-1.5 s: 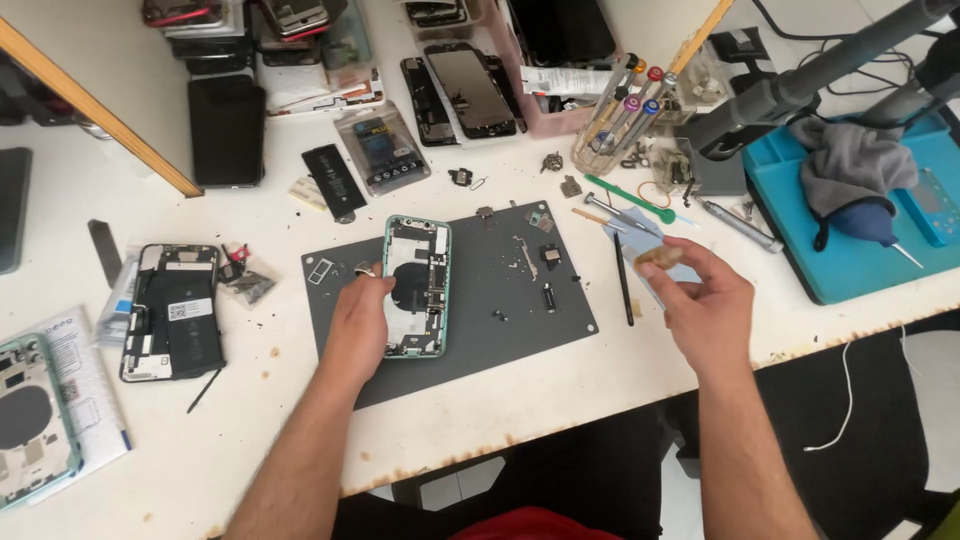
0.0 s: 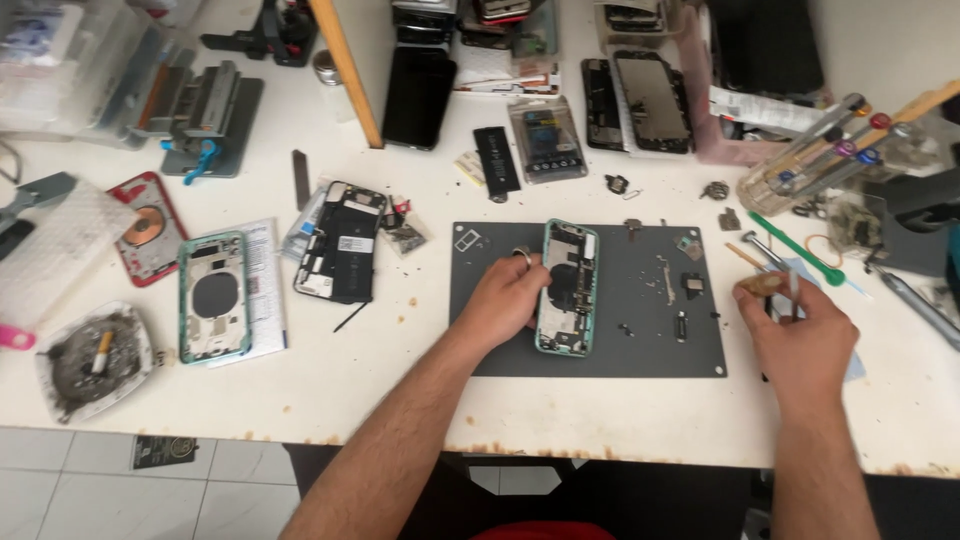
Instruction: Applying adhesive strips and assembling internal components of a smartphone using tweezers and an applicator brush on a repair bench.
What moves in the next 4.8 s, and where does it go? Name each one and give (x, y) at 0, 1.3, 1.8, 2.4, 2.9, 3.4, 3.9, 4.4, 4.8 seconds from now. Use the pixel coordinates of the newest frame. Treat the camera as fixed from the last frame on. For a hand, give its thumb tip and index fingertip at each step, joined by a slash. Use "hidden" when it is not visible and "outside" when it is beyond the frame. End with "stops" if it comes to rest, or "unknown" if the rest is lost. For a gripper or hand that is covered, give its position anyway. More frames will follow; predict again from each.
frosted dispenser bottle with metal flip lid: (327, 72) (327, 72) (327, 72) (327, 72) (294, 107) (457, 330) (490, 384) (508, 381) (524, 385)
thin flat metal pry tool: (794, 293) (795, 298) (795, 299) (808, 299) (811, 301) (801, 279) stops
left hand: (544, 272)/(551, 298) (553, 287)/(533, 283) (539, 285)/(498, 302) (343, 102)/(310, 59) (307, 124)/(271, 91) (475, 365)/(472, 310) (508, 404)/(481, 357) (516, 397)/(495, 354) (532, 403)/(520, 354)
right hand: (743, 293)/(773, 283) (744, 299)/(779, 282) (745, 296)/(764, 301) (745, 295)/(778, 279) (748, 298)/(780, 275) (773, 309)/(792, 284) (517, 402)/(496, 350) (526, 401)/(516, 347) (558, 399)/(547, 356)

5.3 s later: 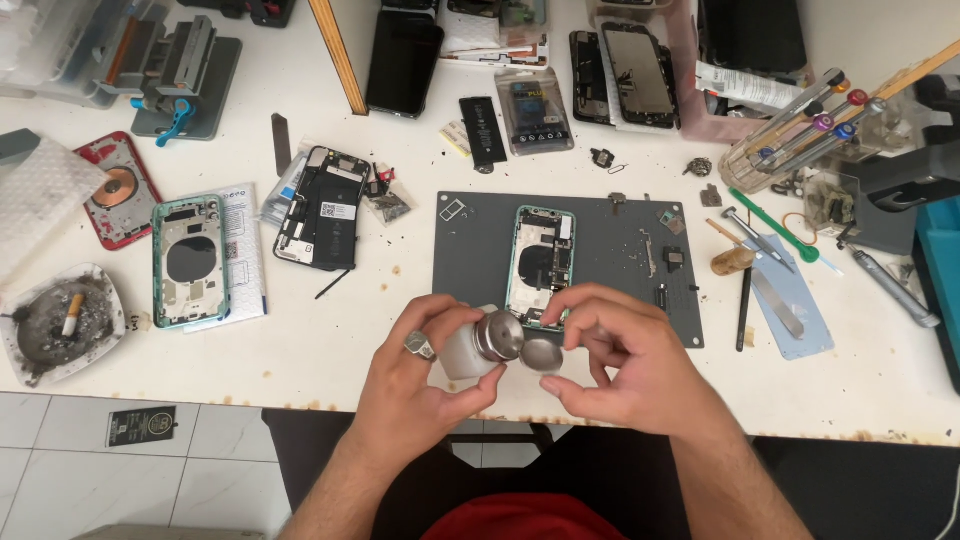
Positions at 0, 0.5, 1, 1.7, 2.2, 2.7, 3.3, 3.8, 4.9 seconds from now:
frosted dispenser bottle with metal flip lid: (480, 343) (496, 358) (467, 344) (399, 293) (527, 273) (814, 334) (845, 333) (837, 348) (834, 326)
small amber needle-tip bottle: (732, 261) (732, 261) (732, 261) (744, 254) (771, 272) (929, 319) outside outside (929, 362)
thin flat metal pry tool: (763, 246) (763, 246) (763, 246) (782, 267) (792, 279) (908, 335) outside outside outside
left hand: (496, 363)/(479, 318) (520, 380)/(489, 340) (475, 376)/(459, 321) (421, 308)/(379, 281) (544, 303)/(516, 248) (815, 366)/(817, 314) (841, 358)/(845, 300) (836, 371)/(811, 336) (823, 351)/(812, 292)
right hand: (544, 382)/(573, 355) (512, 382)/(522, 327) (661, 302)/(670, 276) (748, 227)/(769, 255) (756, 273)/(754, 276) (922, 316)/(935, 309) outside outside (925, 358)/(923, 348)

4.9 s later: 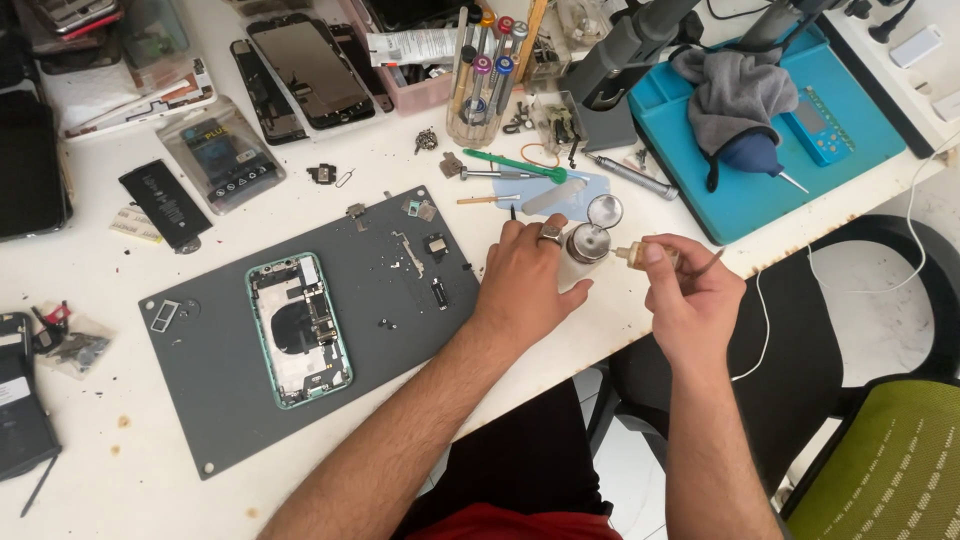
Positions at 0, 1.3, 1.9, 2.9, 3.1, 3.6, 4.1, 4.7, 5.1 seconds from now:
teal phone chassis with logic board: (300, 330) (300, 330) (300, 330) (279, 319) (260, 322) (271, 284) (302, 274) (306, 274) (319, 273)
small amber needle-tip bottle: (651, 255) (676, 235) (642, 236) stops
thin flat metal pry tool: (705, 264) (740, 245) (677, 226) (680, 244) (662, 246) (673, 252) (680, 252) (403, 260) (372, 284)
left hand: (581, 280)/(555, 227) (523, 324)/(490, 246) (268, 316)/(237, 373) (313, 343)/(281, 319) (280, 366)/(270, 325) (256, 303)/(282, 264) (292, 309)/(300, 261) (327, 314)/(329, 288) (332, 329)/(331, 302)
right hand: (651, 250)/(648, 241) (674, 244)/(701, 228) (631, 236)/(656, 226) (678, 220)/(646, 242) (666, 221)/(635, 238) (679, 226)/(654, 244) (692, 234)/(671, 250) (431, 252)/(425, 253) (397, 276)/(393, 283)

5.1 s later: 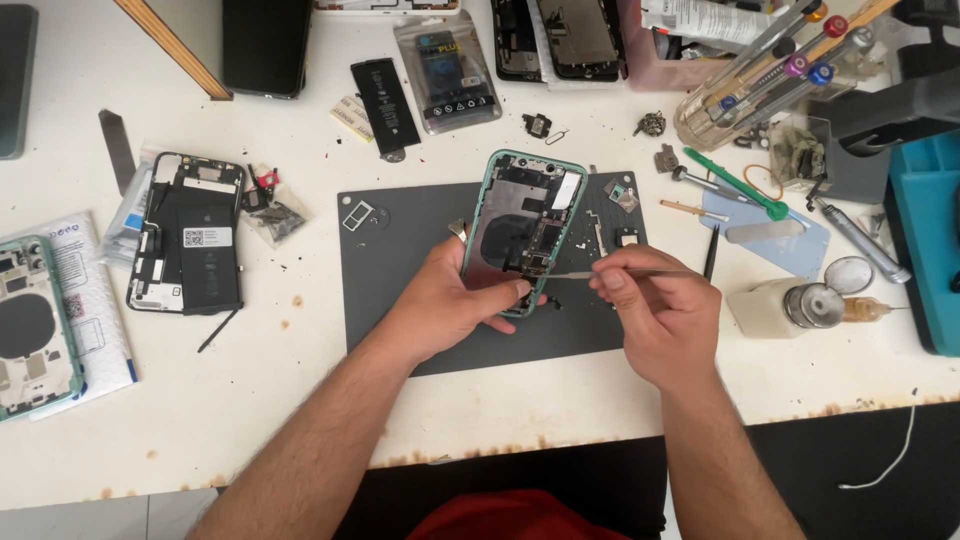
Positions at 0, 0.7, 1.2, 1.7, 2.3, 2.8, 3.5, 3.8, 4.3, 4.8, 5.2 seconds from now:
thin flat metal pry tool: (615, 274) (608, 258) (605, 256) (605, 254) (607, 256) (607, 257) (636, 269) (620, 274) (610, 278) (603, 262) (596, 263)
left hand: (522, 295)/(524, 266) (523, 267)/(533, 256) (516, 268)/(527, 235) (515, 267)/(526, 233) (519, 268)/(530, 236) (519, 268)/(526, 235) (538, 284)/(530, 232) (533, 291)/(533, 238) (533, 291)/(535, 239) (531, 282)/(530, 238) (526, 278)/(528, 236)
right hand: (610, 267)/(599, 272) (596, 256)/(583, 260) (594, 252)/(577, 264) (593, 250)/(576, 262) (594, 252)/(579, 261) (594, 252)/(577, 264) (648, 257)/(620, 266) (632, 262)/(607, 271) (604, 269)/(585, 280) (601, 252)/(578, 267) (599, 249)/(579, 262)

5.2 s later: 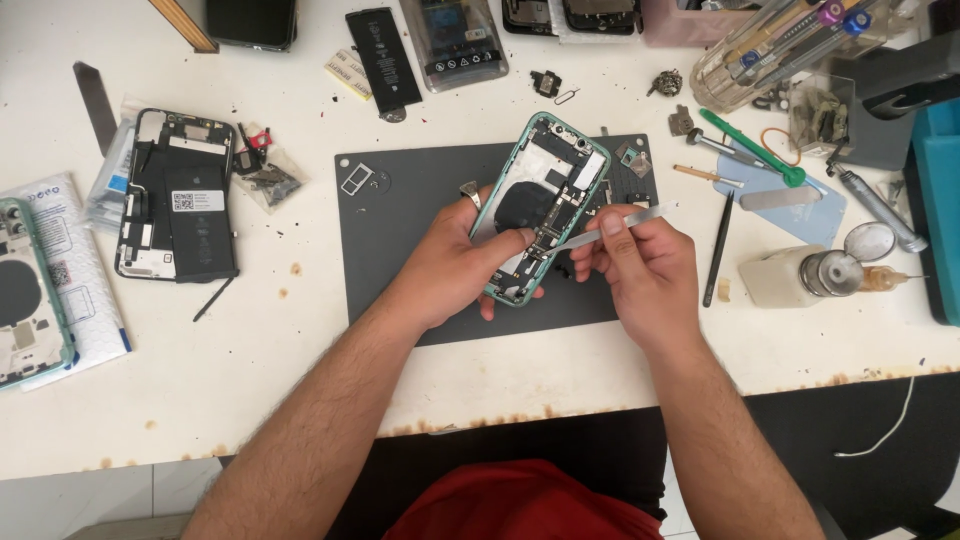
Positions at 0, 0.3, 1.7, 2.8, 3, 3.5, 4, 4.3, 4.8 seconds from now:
thin flat metal pry tool: (607, 231) (605, 230) (612, 234) (611, 237) (610, 237) (611, 239) (612, 245) stops
left hand: (537, 244)/(538, 202) (537, 246)/(538, 204) (535, 246)/(538, 206) (516, 256)/(533, 202) (517, 255)/(534, 203) (521, 263)/(532, 204) stops
right hand: (612, 215)/(589, 229) (605, 216)/(583, 231) (600, 231)/(579, 241) (600, 232)/(577, 244) (599, 235)/(576, 245) (604, 236)/(578, 244) (604, 243)/(576, 248) (607, 249)/(579, 252) (607, 251)/(579, 254)

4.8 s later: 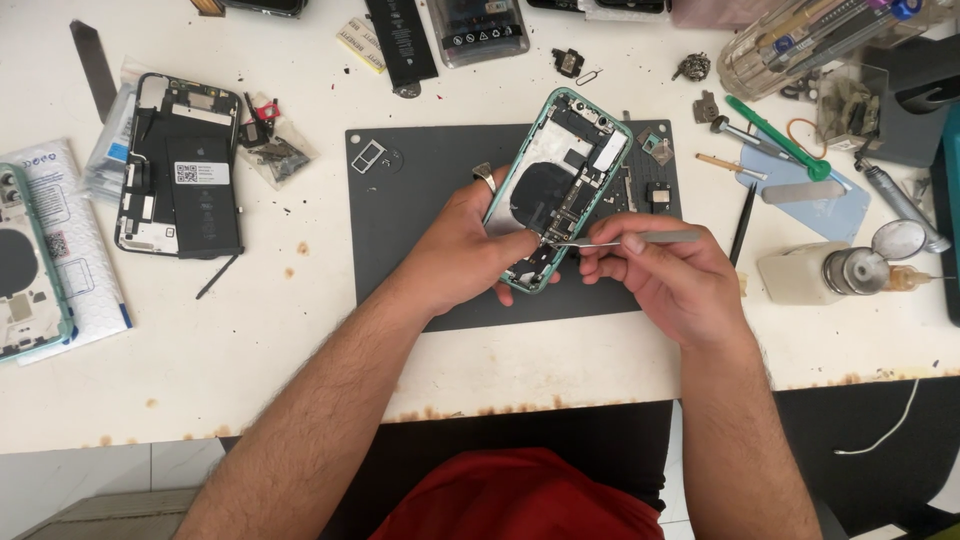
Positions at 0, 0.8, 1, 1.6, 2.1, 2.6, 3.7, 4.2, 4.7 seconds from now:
thin flat metal pry tool: (630, 240) (629, 235) (630, 236) (634, 236) (631, 235) (654, 232) (671, 229) (666, 237) (667, 244)
left hand: (538, 250)/(550, 187) (532, 249)/(545, 180) (532, 250)/(546, 179) (537, 249)/(547, 177) (536, 249)/(546, 174) (536, 244)/(546, 174) (543, 252)/(554, 180) (560, 233)/(562, 178) (558, 257)/(563, 187)
right hand: (629, 240)/(599, 242) (629, 236)/(600, 230) (630, 234)/(601, 229) (635, 235)/(605, 232) (634, 236)/(604, 233) (670, 233)/(637, 229) (687, 219)/(648, 225) (673, 226)/(637, 234) (670, 228)/(632, 239)

